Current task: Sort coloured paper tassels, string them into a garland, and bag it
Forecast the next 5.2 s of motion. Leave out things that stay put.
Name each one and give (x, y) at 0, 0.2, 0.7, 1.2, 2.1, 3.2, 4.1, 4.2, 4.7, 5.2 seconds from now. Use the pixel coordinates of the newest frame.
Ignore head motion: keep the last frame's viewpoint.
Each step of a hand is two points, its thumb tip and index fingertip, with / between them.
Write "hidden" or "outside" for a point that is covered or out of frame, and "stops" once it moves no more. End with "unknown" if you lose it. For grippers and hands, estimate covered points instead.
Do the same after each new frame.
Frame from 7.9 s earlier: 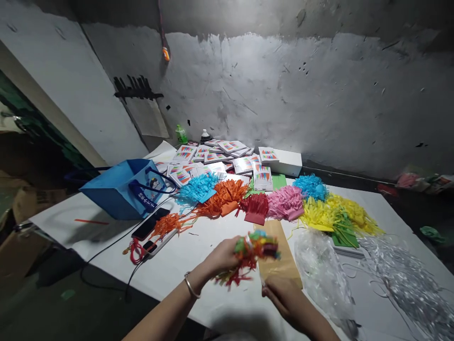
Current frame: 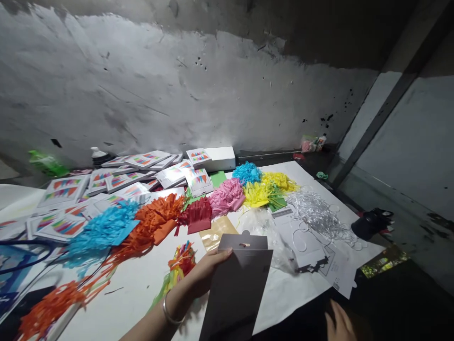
white printed card packaging box: (238, 289) (248, 293) (236, 287) (246, 286) (212, 290) (234, 249) (196, 281) (195, 284) (200, 298) (201, 283)
left hand: (235, 250)/(241, 254) (246, 257)/(253, 265) (242, 258)/(249, 262) (240, 249)/(246, 244) (216, 260)/(226, 259) (246, 280)/(238, 237) (195, 279)/(202, 275) (196, 281)/(204, 278) (219, 308)/(221, 270) (190, 270)/(197, 267)

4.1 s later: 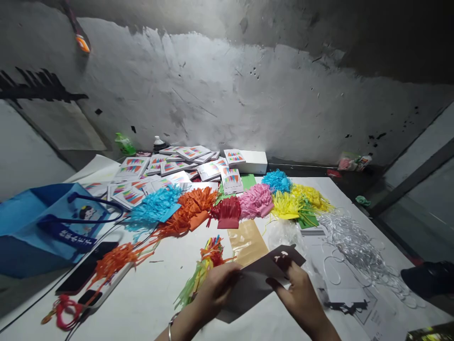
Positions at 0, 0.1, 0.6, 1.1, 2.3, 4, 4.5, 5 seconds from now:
white printed card packaging box: (257, 282) (257, 286) (260, 303) (257, 287) (260, 291) (269, 298) (267, 306) (264, 312)
left hand: (240, 277)/(246, 275) (241, 279)/(247, 278) (255, 315)/(262, 276) (236, 267)/(241, 266) (239, 264)/(236, 258) (244, 272)/(243, 273) (248, 288)/(246, 279) (243, 277)/(237, 287)
right hand: (270, 285)/(268, 264) (268, 295)/(265, 266) (266, 314)/(256, 297) (264, 291)/(276, 270) (287, 286)/(295, 280) (301, 285)/(300, 283) unknown

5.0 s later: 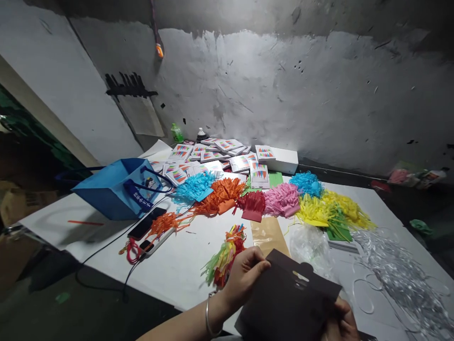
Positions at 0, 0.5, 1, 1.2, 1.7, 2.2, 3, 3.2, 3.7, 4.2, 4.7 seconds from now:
white printed card packaging box: (287, 304) (284, 306) (284, 299) (279, 296) (286, 296) (285, 304) (293, 314) (297, 314) (276, 298) (261, 292) (253, 305)
left hand: (269, 265)/(262, 273) (272, 255)/(267, 266) (268, 257)/(272, 260) (266, 253)/(268, 259) (270, 254)/(267, 265) (271, 260)/(280, 256) (277, 270)/(282, 279) (283, 270)/(289, 278) (290, 262)/(304, 267) (292, 250)/(304, 250) (294, 262)/(302, 264)

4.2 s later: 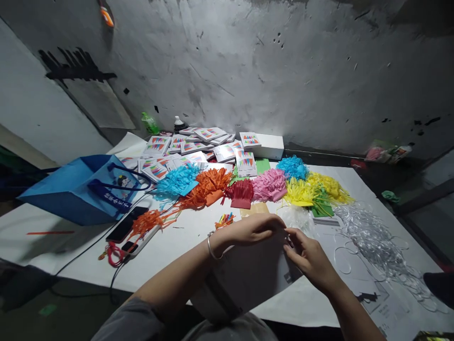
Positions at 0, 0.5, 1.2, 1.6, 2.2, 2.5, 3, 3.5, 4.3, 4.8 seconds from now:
white printed card packaging box: (247, 276) (241, 288) (235, 295) (235, 297) (234, 299) (234, 300) (234, 300) (234, 300) (235, 296) (234, 288)
left hand: (276, 232)/(287, 231) (279, 243)/(287, 243) (279, 249)/(284, 246) (279, 251)/(285, 249) (284, 255)/(287, 251) (283, 257)/(286, 253) (281, 256)/(286, 255) (284, 258)/(287, 256) (282, 257)/(287, 254) (278, 258)/(285, 254)
right hand: (285, 245)/(281, 235) (278, 255)/(280, 249) (275, 261)/(274, 251) (274, 265)/(273, 252) (280, 271)/(274, 259) (281, 270)/(274, 261) stops

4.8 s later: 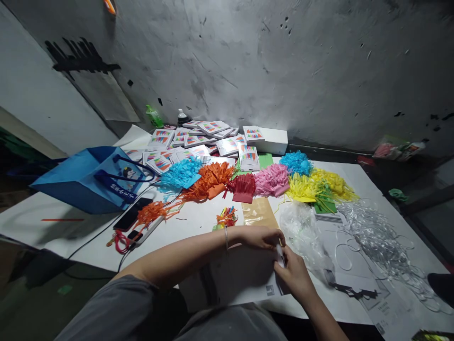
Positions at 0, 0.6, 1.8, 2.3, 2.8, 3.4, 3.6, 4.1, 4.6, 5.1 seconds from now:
white printed card packaging box: (233, 278) (238, 276) (217, 276) (226, 267) (232, 255) (238, 241) stops
glossy tan sticker sheet: (259, 213) (259, 213) (259, 213) (263, 218) (268, 216) (271, 205) (272, 204) (274, 203) stops
left hand: (278, 252)/(285, 248) (275, 247)/(272, 246) (234, 231)/(234, 239) (247, 227)/(247, 234) unknown
right hand: (277, 262)/(274, 256) (270, 265)/(270, 274) (250, 273)/(241, 259) (264, 243)/(261, 235) (264, 236)/(266, 226) (269, 220)/(266, 216) (268, 219)/(265, 218) (269, 217)/(266, 215) (268, 217)/(266, 218) (268, 217)/(268, 220)

